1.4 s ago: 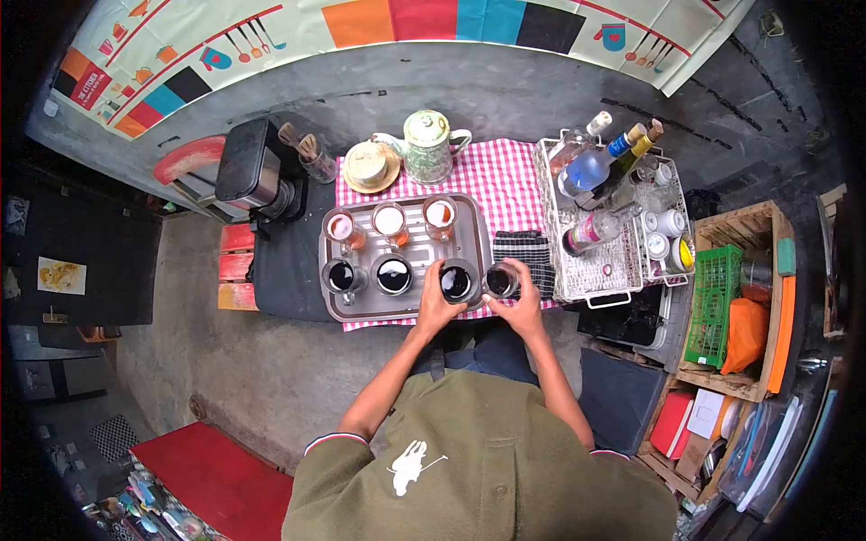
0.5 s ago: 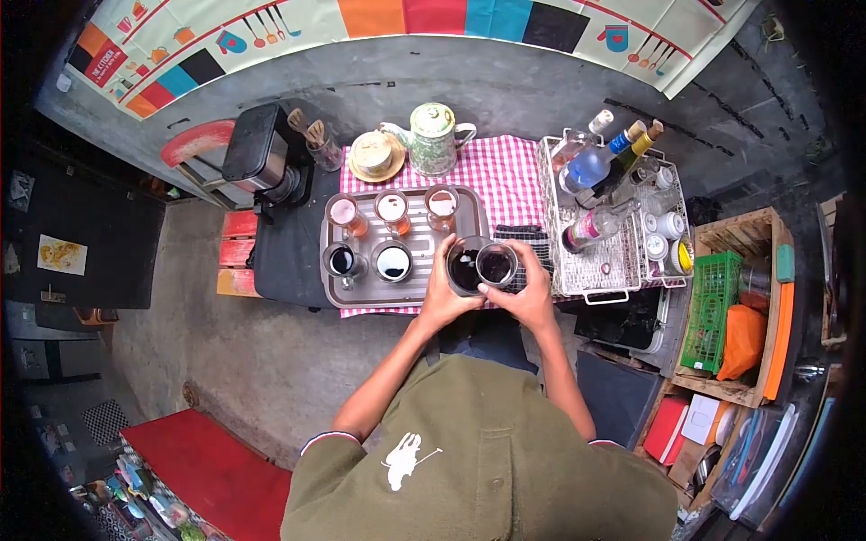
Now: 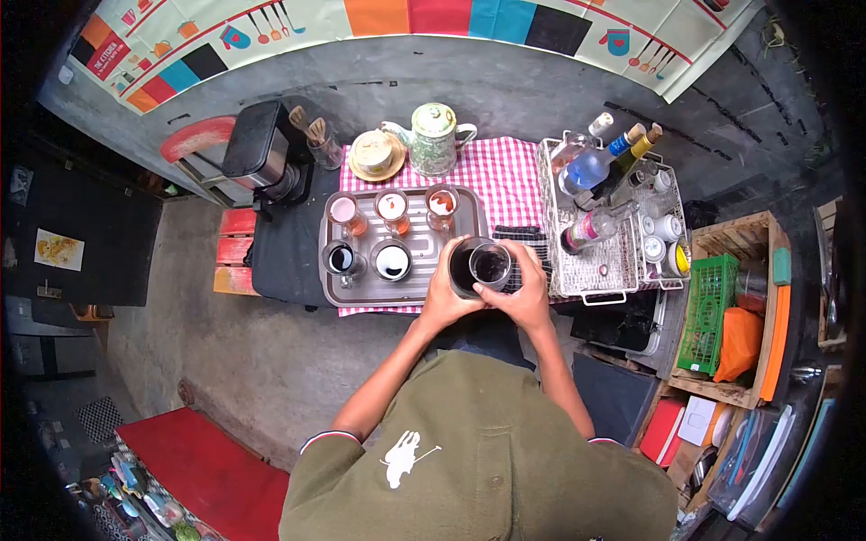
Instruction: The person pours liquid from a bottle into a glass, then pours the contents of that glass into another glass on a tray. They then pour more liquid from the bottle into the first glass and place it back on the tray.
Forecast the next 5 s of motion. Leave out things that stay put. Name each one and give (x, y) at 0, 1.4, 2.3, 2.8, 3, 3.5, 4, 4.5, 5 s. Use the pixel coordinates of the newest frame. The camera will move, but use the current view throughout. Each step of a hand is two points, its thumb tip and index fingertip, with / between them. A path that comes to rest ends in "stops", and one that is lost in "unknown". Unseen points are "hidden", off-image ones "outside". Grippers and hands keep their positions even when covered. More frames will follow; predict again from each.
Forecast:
small clear glass: (491, 266) (479, 267) (473, 264) stops
left hand: (489, 298)/(461, 237) (487, 295)/(452, 237) (481, 288)/(445, 234) stops
right hand: (478, 288)/(500, 244) (474, 287)/(483, 243) (468, 284)/(475, 240) stops

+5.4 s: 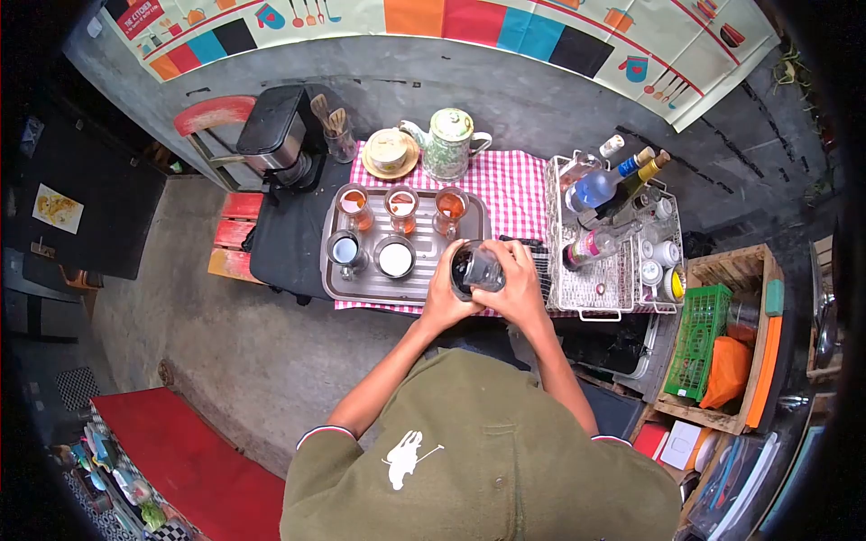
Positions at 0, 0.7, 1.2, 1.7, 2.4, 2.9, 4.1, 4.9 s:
small clear glass: (483, 269) (481, 278) (480, 281) (483, 277) (490, 269) (486, 258) (511, 243) (502, 270)
left hand: (485, 300)/(459, 239) (485, 308)/(460, 248) (482, 310)/(459, 248) (487, 308)/(463, 251) (490, 307)/(462, 246) (486, 301)/(459, 241) (481, 280)/(452, 226) (459, 290)/(438, 239)
right hand: (478, 291)/(487, 247) (477, 301)/(486, 255) (477, 302)/(486, 257) (477, 298)/(495, 264) (480, 283)/(509, 266) (477, 268)/(511, 259) (496, 258)/(495, 236) (488, 285)/(498, 255)

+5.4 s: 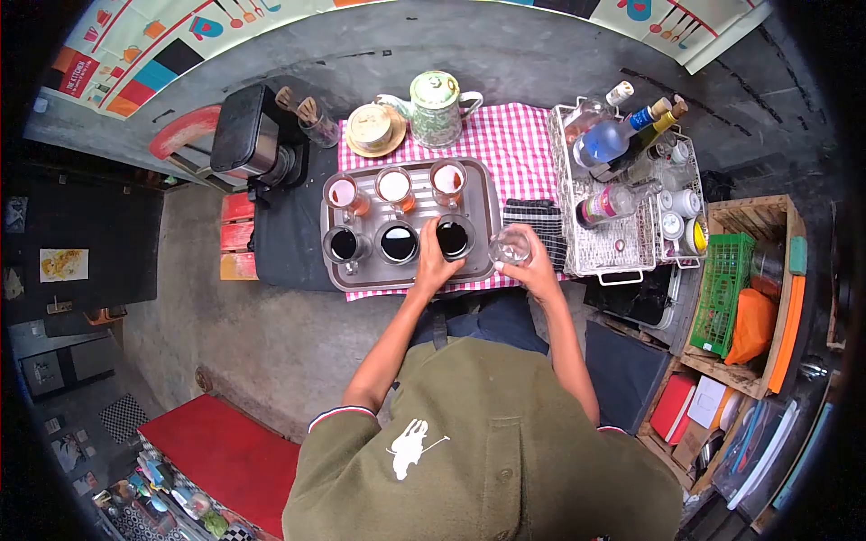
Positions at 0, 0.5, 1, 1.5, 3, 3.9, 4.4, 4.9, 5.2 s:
small clear glass: (510, 249) (505, 250) (505, 254) (511, 259) (571, 231) (594, 202) (603, 204) (597, 211) (596, 209)
left hand: (463, 256)/(436, 215) (466, 255)/(438, 212) (471, 253)/(446, 211) (471, 253)/(444, 209) (573, 249)/(566, 211) (604, 220)/(588, 183) (618, 216)/(596, 186) (609, 222)/(590, 193) (611, 219)/(587, 189)
right hand: (496, 267)/(505, 231) (491, 268)/(500, 231) (490, 274)/(497, 237) (495, 279)/(505, 240) (615, 251)/(623, 226) (604, 218)/(618, 180) (600, 221)/(615, 184) (598, 224)/(609, 186) (619, 223)/(623, 183)

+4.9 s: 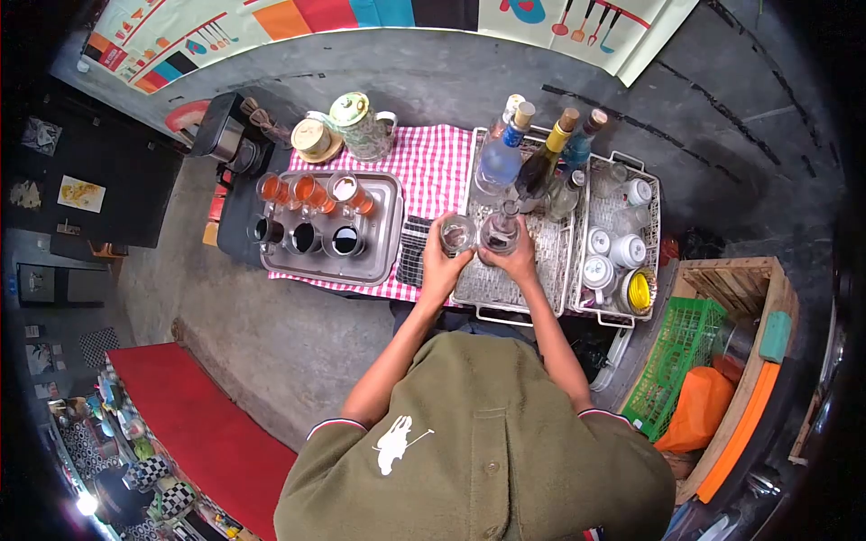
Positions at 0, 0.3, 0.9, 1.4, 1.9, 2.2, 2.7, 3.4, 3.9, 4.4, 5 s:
small clear glass: (457, 234) (455, 231) (461, 223) (469, 224) (469, 230) (469, 235) (471, 240) stops
clear bottle with pink label: (501, 231) (509, 237) (531, 246) (529, 276) (525, 288) (523, 291) (525, 294) (528, 295) (525, 294) (528, 294) (532, 293)
left hand: (472, 248)/(453, 214) (473, 244)/(448, 209) (479, 239)/(458, 201) (485, 242)/(467, 200) (480, 251)/(466, 208) (479, 255)/(467, 215) stops
right hand: (480, 251)/(506, 214) (491, 252)/(514, 211) (515, 271)/(529, 219) (517, 304)/(527, 261) (514, 314)/(527, 282) (512, 318)/(527, 285) (513, 321)/(531, 290) (516, 319)/(530, 288) (512, 316)/(524, 292) (514, 318)/(526, 292) (519, 317)/(530, 296)

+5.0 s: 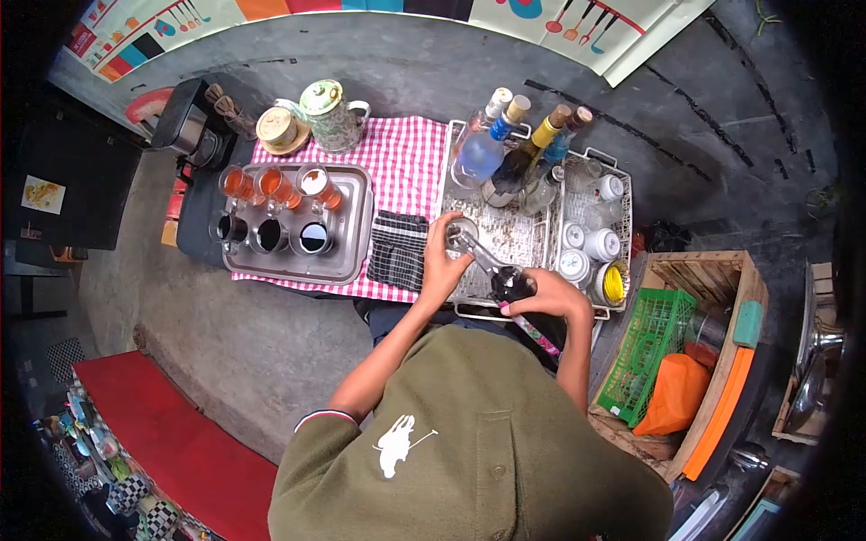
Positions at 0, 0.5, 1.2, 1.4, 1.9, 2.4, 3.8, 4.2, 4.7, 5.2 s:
small clear glass: (456, 236) (456, 237) (452, 237) (450, 236) (448, 235) (450, 234) (449, 223) (434, 226) (420, 224) (418, 223)
clear bottle with pink label: (514, 288) (510, 289) (505, 289) (503, 289) (500, 287) (501, 287) (516, 261) (506, 228) (478, 221) (481, 218)
right hand: (506, 313)/(513, 291) (502, 315)/(507, 295) (497, 313)/(503, 299) (496, 315)/(501, 294) (493, 313)/(499, 295) (494, 311)/(500, 294) (504, 285)/(511, 246) (492, 247)/(514, 199) (460, 242)/(482, 200) (463, 243)/(484, 194)

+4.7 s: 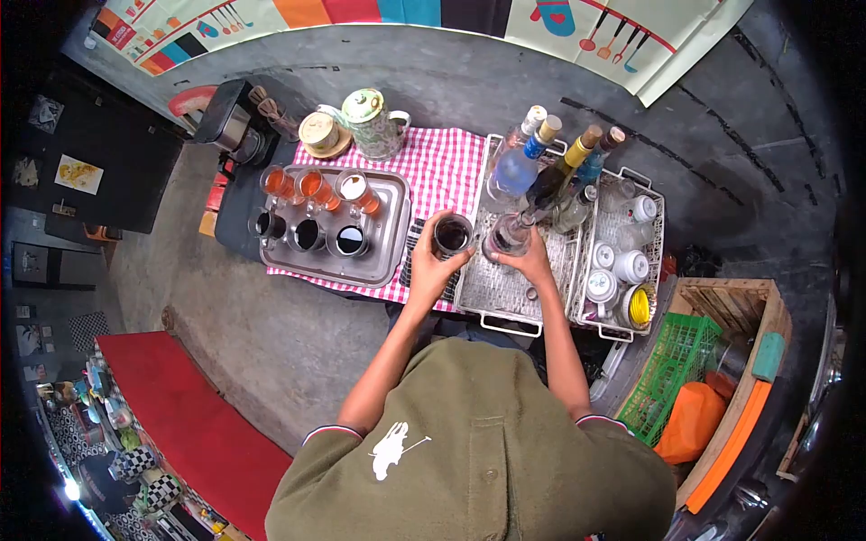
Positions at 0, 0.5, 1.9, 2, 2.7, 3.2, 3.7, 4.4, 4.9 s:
wide clear glass tumbler: (352, 241) (352, 241) (352, 241) (352, 241) (352, 241) (352, 241) (352, 239) (350, 252) (326, 249)
small clear glass: (452, 235) (450, 235) (395, 255) (384, 253) (364, 247) (365, 242) (362, 248) (364, 248) (332, 248)
left hand: (472, 252)/(451, 213) (470, 251)/(448, 211) (402, 276)/(393, 227) (387, 276)/(383, 228) (333, 277)/(310, 227) (360, 262)/(344, 215) (357, 261)/(340, 214) (352, 271)/(337, 224) (332, 275)/(310, 219)
right hand: (490, 255)/(515, 215) (493, 257)/(517, 210) (388, 274)/(401, 230) (376, 273)/(393, 230) (347, 257)/(372, 228) (348, 254)/(375, 225) (345, 258)/(372, 231) (347, 260)/(373, 231) (315, 263)/(340, 228)

